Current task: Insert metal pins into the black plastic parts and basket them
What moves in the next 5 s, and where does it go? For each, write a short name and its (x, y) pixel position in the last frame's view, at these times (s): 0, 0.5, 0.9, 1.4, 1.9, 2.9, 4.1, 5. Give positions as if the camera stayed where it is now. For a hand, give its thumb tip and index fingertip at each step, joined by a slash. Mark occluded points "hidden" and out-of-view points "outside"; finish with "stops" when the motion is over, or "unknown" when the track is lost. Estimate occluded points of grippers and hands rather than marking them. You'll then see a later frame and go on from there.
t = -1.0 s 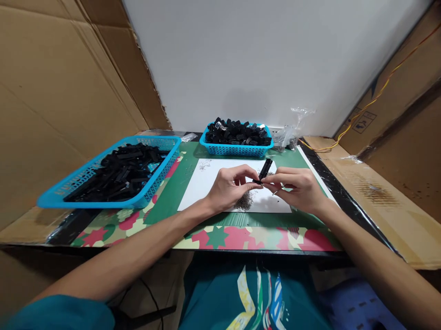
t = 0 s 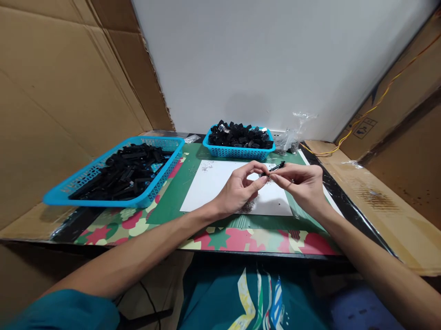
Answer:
black plastic part: (274, 170) (264, 178) (266, 177) (271, 172) (272, 167) (273, 171) (269, 187) (271, 195)
left hand: (270, 178)/(268, 175) (272, 179)/(266, 179) (270, 178)/(264, 181) (268, 181)/(266, 182) (269, 180)/(262, 168) (267, 176)/(258, 175) (268, 191)/(266, 185) (267, 200)/(266, 198)
right hand: (272, 176)/(269, 177) (268, 180)/(267, 179) (269, 178)/(269, 181) (269, 180)/(269, 182) (274, 180)/(276, 193) (270, 183)/(267, 183) (275, 188)/(273, 193) (264, 181)/(270, 183)

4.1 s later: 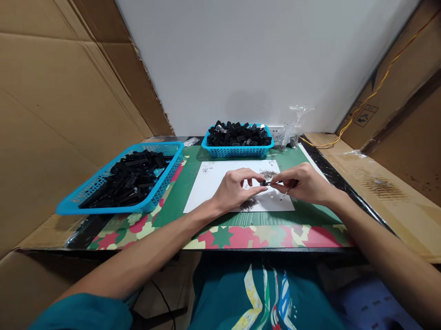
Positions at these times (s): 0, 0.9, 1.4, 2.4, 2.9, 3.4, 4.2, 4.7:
black plastic part: (269, 183) (271, 191) (266, 192) (252, 166) (258, 164) (259, 165) (258, 166) (264, 176)
left hand: (268, 188)/(266, 182) (268, 197)/(267, 195) (268, 196)/(268, 196) (257, 171)/(248, 169) (258, 177)/(262, 178) (261, 178)/(264, 179) (262, 174)/(262, 179) (265, 180)/(268, 174)
right hand: (274, 185)/(273, 189) (262, 178)/(269, 179) (262, 180)/(271, 185) (282, 170)/(282, 173) (282, 171)/(285, 174) (273, 171)/(276, 173) (263, 176)/(264, 178) (275, 172)/(283, 175)

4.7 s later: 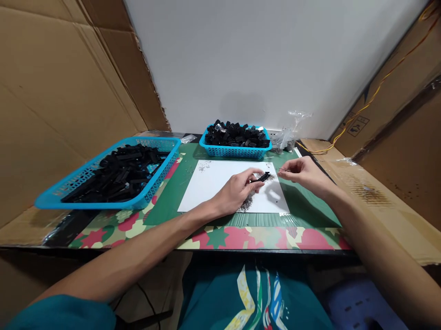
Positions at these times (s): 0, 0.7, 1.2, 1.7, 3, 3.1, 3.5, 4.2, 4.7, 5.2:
black plastic part: (262, 178) (265, 186) (264, 188) (263, 187) (264, 187) (264, 187) (263, 188) hidden hidden hidden
left hand: (263, 181)/(266, 176) (264, 188)/(269, 194) (266, 194)/(270, 195) (262, 187)/(263, 196) (260, 188)/(262, 196) (260, 189)/(260, 197) (258, 190)/(260, 197) (227, 133)/(228, 138) (223, 119)/(224, 126) (199, 113)/(197, 118)
right hand: (273, 175)/(280, 178) (271, 187)/(276, 189) (271, 188)/(278, 190) (267, 185)/(276, 191) (263, 176)/(272, 180) (262, 176)/(272, 180) (260, 177)/(272, 181) (268, 162)/(274, 172) (263, 173)/(268, 183) (272, 167)/(268, 174)

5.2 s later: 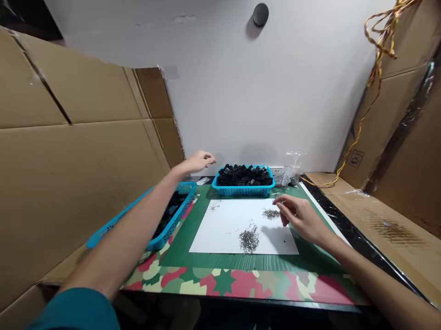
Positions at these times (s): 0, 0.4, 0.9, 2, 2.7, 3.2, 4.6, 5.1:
black plastic part: hidden hidden hidden (263, 200) (263, 207) (267, 210) (272, 221) (272, 225)
left hand: (216, 162)/(215, 165) (180, 205)/(179, 200) (183, 193)/(180, 194) (267, 207)/(266, 211) (262, 203)/(260, 209) (266, 205)/(267, 211) (275, 231)/(275, 220) (282, 237)/(276, 228)
right hand: (276, 204)/(275, 210) (281, 204)/(280, 210) (282, 214)/(283, 219) (283, 217)/(286, 221) (280, 212)/(286, 213) (278, 211)/(279, 203) (286, 220)/(288, 222) (283, 224)/(285, 227)

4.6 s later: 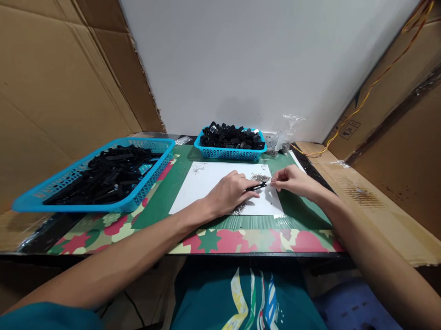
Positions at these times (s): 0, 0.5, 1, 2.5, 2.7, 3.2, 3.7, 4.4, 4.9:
black plastic part: (257, 187) (257, 191) (257, 191) (257, 189) (256, 189) (258, 190) (250, 167) (229, 154) (231, 159)
left hand: (260, 196)/(260, 186) (265, 202)/(260, 193) (266, 202)/(259, 196) (263, 198)/(261, 193) (263, 199)/(261, 193) (263, 198)/(263, 194) (253, 171)/(255, 165) (232, 157)/(232, 153) (234, 161)/(240, 163)
right hand: (270, 186)/(273, 189) (267, 190)/(269, 192) (266, 187)/(269, 190) (259, 174)/(271, 179) (259, 174)/(270, 178) (258, 178)/(269, 180) (270, 162)/(270, 169) (242, 182)/(243, 185) (243, 185)/(243, 188)

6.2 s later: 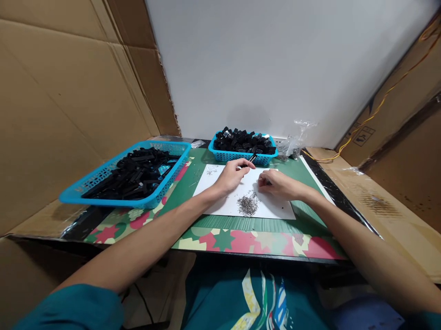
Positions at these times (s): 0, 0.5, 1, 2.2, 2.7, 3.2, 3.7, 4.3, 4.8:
black plastic part: (249, 161) (257, 157) (256, 160) (258, 157) (263, 159) (261, 166) (267, 182) (274, 190) (273, 190)
thin metal tool: hidden hidden hidden (282, 173) hidden hidden hidden hidden (286, 156)
left hand: (250, 168)/(254, 170) (264, 166)/(260, 169) (260, 165)/(257, 171) (261, 166)/(253, 150) (261, 170)/(257, 159) (259, 161)/(254, 163) (264, 185)/(261, 182) (271, 195)/(268, 192) (268, 194)/(269, 193)
right hand: (260, 187)/(262, 189) (260, 162)/(262, 165) (260, 163)/(260, 168) (265, 165)/(262, 170) (260, 168)/(261, 172) (260, 167)/(258, 168) (267, 182)/(265, 183) (285, 165)/(274, 169) (276, 168)/(278, 174)

